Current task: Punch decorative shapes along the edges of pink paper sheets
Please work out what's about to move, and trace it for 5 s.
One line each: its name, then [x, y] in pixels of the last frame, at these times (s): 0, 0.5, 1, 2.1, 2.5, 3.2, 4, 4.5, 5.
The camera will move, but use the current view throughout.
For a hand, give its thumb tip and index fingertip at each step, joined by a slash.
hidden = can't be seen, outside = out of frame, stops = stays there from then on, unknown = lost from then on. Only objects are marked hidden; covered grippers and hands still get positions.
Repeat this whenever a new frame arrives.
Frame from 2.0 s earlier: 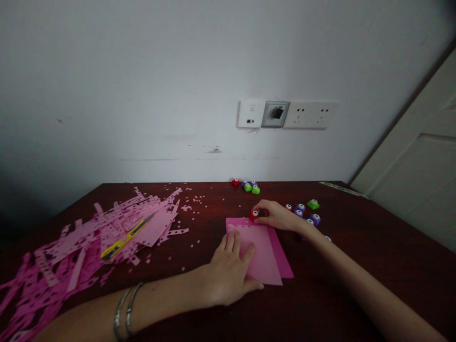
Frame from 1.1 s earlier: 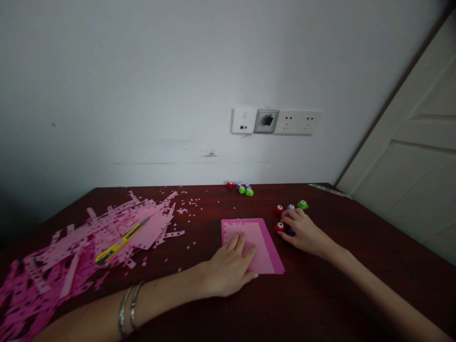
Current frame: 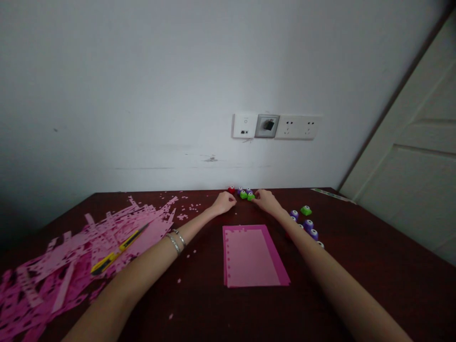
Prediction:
light pink paper sheet: [250, 256] [250, 256] [250, 256] [250, 256] [250, 256] [251, 265] [251, 263] [246, 262] [245, 260]
green craft punch: [251, 197] [251, 196] [247, 204] [244, 216] [250, 214] [246, 227] stops
left hand: [235, 202]/[237, 203] [241, 202]/[243, 204] [243, 203]/[245, 201] [244, 219]/[242, 214] [258, 244]/[247, 225] [275, 313]/[257, 263] [235, 246]/[232, 240] [229, 238]/[227, 239] [229, 235]/[226, 237]
right hand: [252, 200]/[255, 199] [252, 199]/[254, 197] [250, 207]/[248, 204] [246, 220]/[244, 214] [252, 219]/[251, 214] [250, 230]/[247, 225] [259, 238]/[258, 235] [262, 232]/[260, 236] [261, 231]/[259, 235]

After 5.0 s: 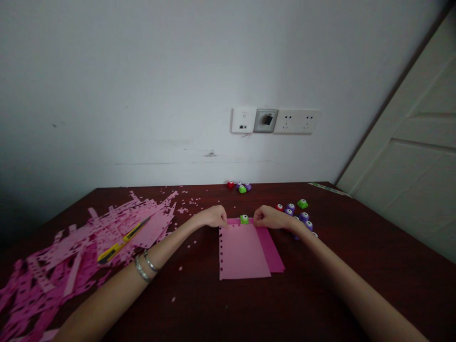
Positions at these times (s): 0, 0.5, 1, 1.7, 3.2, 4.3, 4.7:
green craft punch: [244, 219] [244, 219] [244, 219] [244, 220] [244, 220] [245, 217] [263, 202]
left hand: [227, 227]/[224, 229] [227, 223]/[225, 226] [228, 221]/[226, 223] [246, 213]/[239, 225] unknown
right hand: [258, 223]/[257, 227] [256, 220]/[254, 224] [256, 219]/[255, 222] [247, 214]/[256, 227] [253, 223]/[249, 226] [248, 219]/[247, 216] [263, 205]/[266, 204]

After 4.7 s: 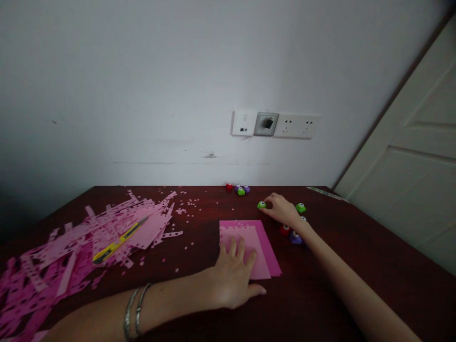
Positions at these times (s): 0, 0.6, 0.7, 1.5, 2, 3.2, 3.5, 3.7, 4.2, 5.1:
green craft punch: [261, 205] [274, 205] stops
red craft punch: [229, 187] [229, 187] [229, 187] [229, 186] [229, 186] [247, 210] [246, 219] [243, 220] stops
left hand: [267, 290]/[255, 251] [272, 294]/[259, 252] [267, 274]/[256, 238] [230, 189]/[228, 190] [230, 187]/[228, 189] [237, 214]/[235, 210] [239, 244]/[240, 239] [248, 272]/[247, 250] [249, 284]/[246, 253] [232, 239]/[229, 231]
right hand: [262, 208]/[265, 207] [274, 205]/[280, 206] [272, 203]/[278, 202] [241, 200]/[240, 202] [244, 198]/[243, 200] [251, 214]/[250, 211] [250, 223]/[249, 219] [248, 223]/[246, 219] [247, 225]/[245, 222] [258, 232]/[259, 232]

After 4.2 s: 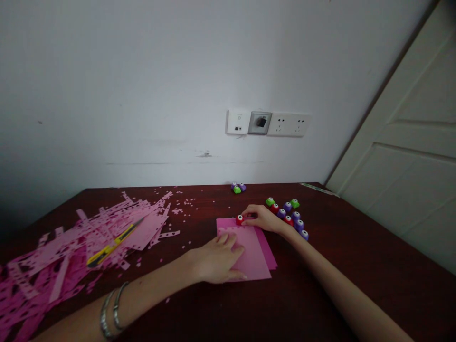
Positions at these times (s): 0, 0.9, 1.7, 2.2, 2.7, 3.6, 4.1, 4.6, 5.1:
light pink paper sheet: [244, 251] [242, 252] [236, 252] [235, 253] [234, 252] [234, 252] [234, 253] [235, 249] [232, 246]
left hand: [246, 279]/[244, 249] [229, 236]/[226, 229] [221, 233]/[218, 236] [221, 233]/[218, 235] [220, 232]/[217, 234] [218, 231]/[217, 234] [218, 232]/[217, 234] [218, 229]/[216, 233] [225, 228]/[220, 216]
right hand: [244, 222]/[241, 219] [254, 229]/[255, 228] [252, 225]/[252, 229] [251, 226]/[250, 228] unknown

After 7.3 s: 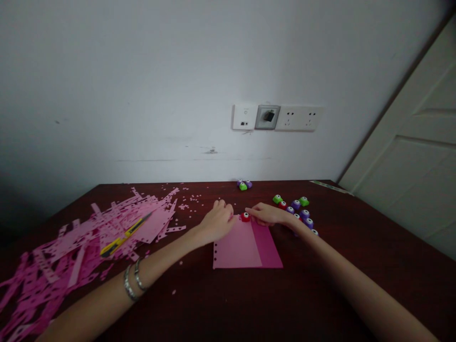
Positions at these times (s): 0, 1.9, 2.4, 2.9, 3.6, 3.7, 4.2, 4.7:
left hand: [239, 216]/[234, 217] [245, 217]/[243, 220] [246, 211]/[241, 216] [257, 262]/[248, 233] stops

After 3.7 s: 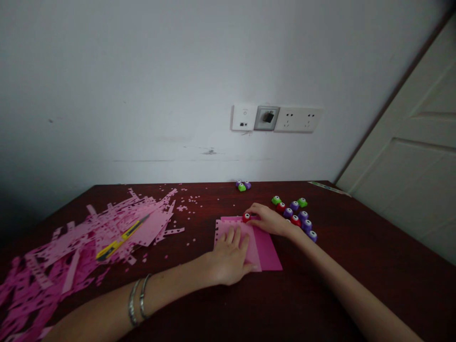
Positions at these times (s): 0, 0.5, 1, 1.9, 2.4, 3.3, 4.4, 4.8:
red craft punch: [246, 219] [246, 219] [246, 217] [248, 217] [262, 206] [268, 207] hidden hidden
right hand: [249, 220]/[244, 217] [250, 221]/[247, 218] [249, 219]/[245, 218] [250, 219]/[247, 216] [262, 208]/[264, 204] [267, 203]/[267, 198] [239, 189]/[246, 189] [240, 189]/[246, 190]

